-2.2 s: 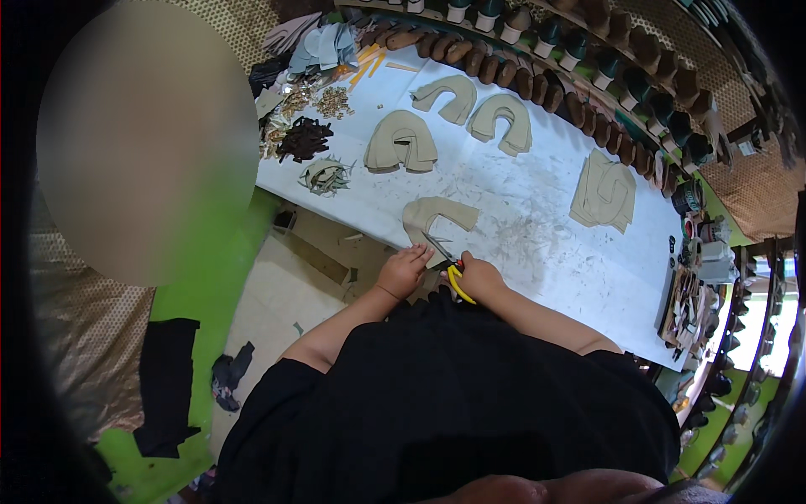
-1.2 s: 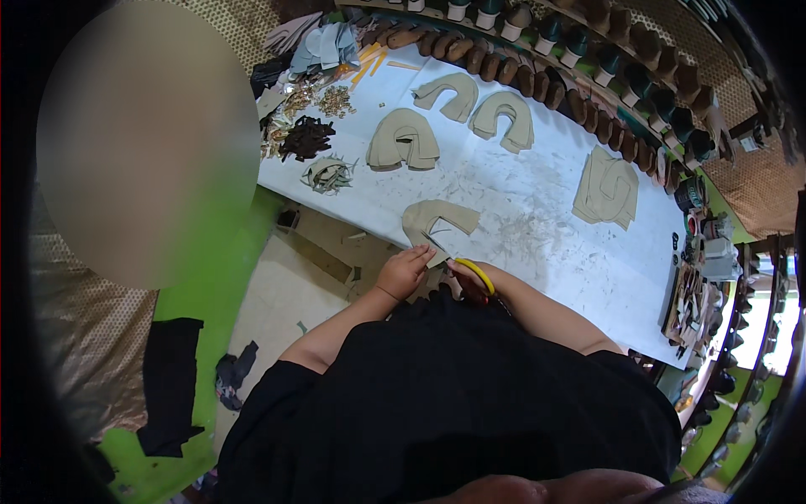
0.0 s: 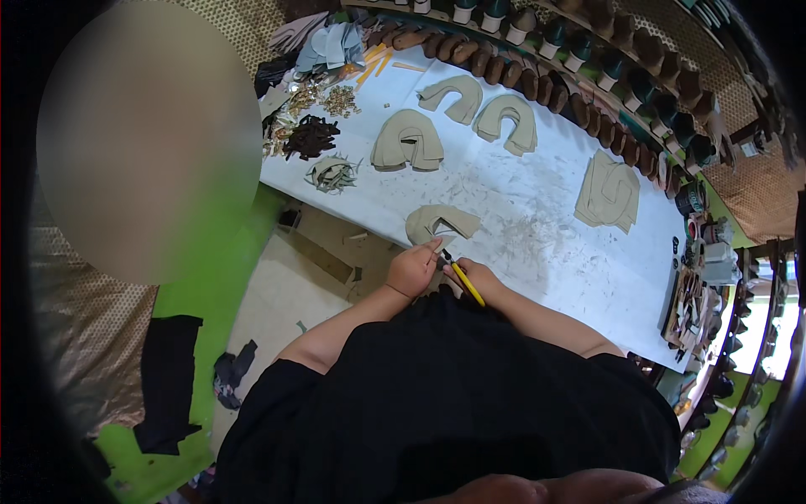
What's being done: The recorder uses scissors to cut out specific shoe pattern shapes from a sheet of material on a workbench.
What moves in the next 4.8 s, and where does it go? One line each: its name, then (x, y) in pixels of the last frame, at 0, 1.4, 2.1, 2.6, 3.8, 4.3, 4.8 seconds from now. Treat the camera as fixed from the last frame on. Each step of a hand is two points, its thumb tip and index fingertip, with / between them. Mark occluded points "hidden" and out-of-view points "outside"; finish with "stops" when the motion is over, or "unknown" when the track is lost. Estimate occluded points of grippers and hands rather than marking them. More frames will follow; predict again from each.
yellow-handled scissors: (456, 268) (477, 263) (467, 277) stops
beige U-shaped shoe pattern piece: (428, 220) (443, 214) (440, 225) (441, 227) (444, 229) (441, 231) (442, 235)
right hand: (443, 267)/(457, 275) (469, 258)/(469, 277) (457, 276)/(466, 287) stops

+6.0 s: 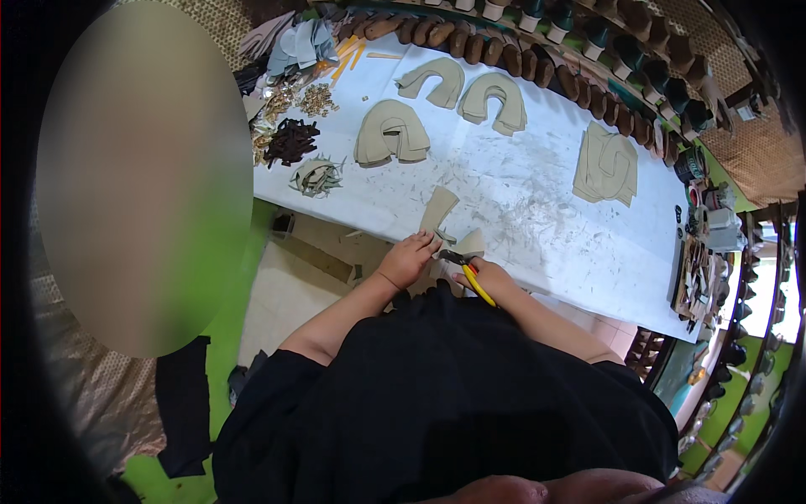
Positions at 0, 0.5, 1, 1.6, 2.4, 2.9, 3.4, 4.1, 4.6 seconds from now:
left hand: (426, 256)/(439, 240) (427, 259)/(439, 242) (425, 256)/(437, 242) (424, 256)/(436, 242) (426, 258)/(437, 245) (427, 259)/(436, 244) (433, 260)/(440, 244) (440, 257)/(446, 241) (454, 257)/(459, 238)

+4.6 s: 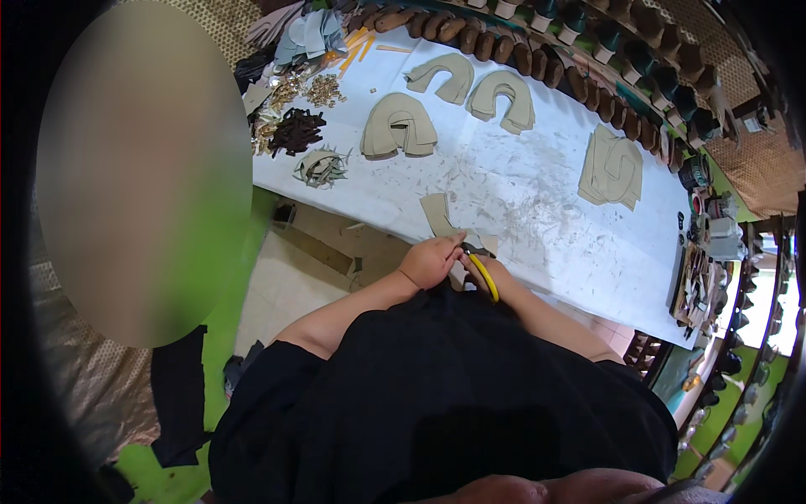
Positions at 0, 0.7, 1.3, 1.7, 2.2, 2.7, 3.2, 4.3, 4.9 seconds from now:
yellow-handled scissors: (475, 261) (498, 221) (469, 261) stops
beige U-shaped shoe pattern piece: (446, 227) (463, 189) (456, 231) (456, 231) (458, 234) (459, 235) stops
left hand: (457, 254)/(463, 234) (441, 199)/(456, 184) (429, 246)/(438, 234) (432, 247)/(438, 234) (432, 249)/(443, 236) (430, 252)/(443, 239) (431, 254)/(444, 244) stops
right hand: (460, 257)/(467, 271) (483, 211)/(486, 234) (457, 260)/(468, 273) (453, 261)/(466, 271) (452, 259)/(464, 269) (450, 260)/(462, 269) (449, 261)/(460, 268) (448, 259)/(450, 256) (453, 264)/(451, 253)

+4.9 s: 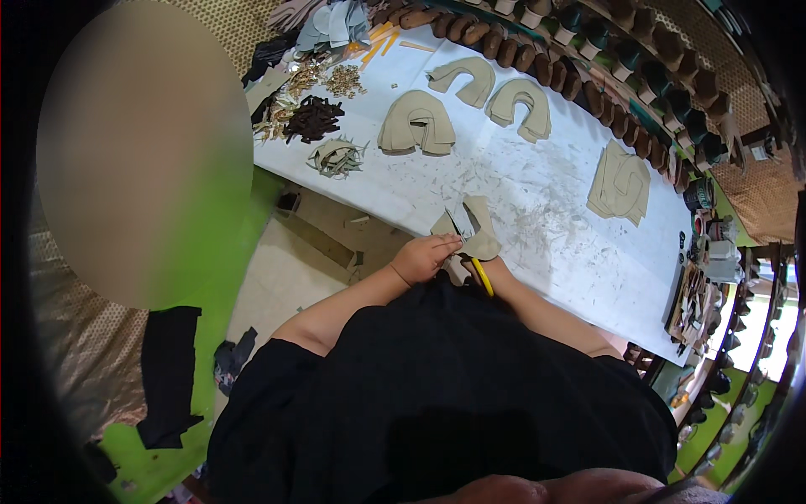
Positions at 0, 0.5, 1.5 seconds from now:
yellow-handled scissors: (476, 262) (481, 259) (547, 213)
beige U-shaped shoe pattern piece: (476, 239) (479, 236) (431, 194)
left hand: (447, 252)/(460, 244) (450, 252)/(461, 244) (417, 176)/(416, 166)
right hand: (461, 265)/(460, 253) (463, 258)/(460, 249) (552, 223)/(559, 213)

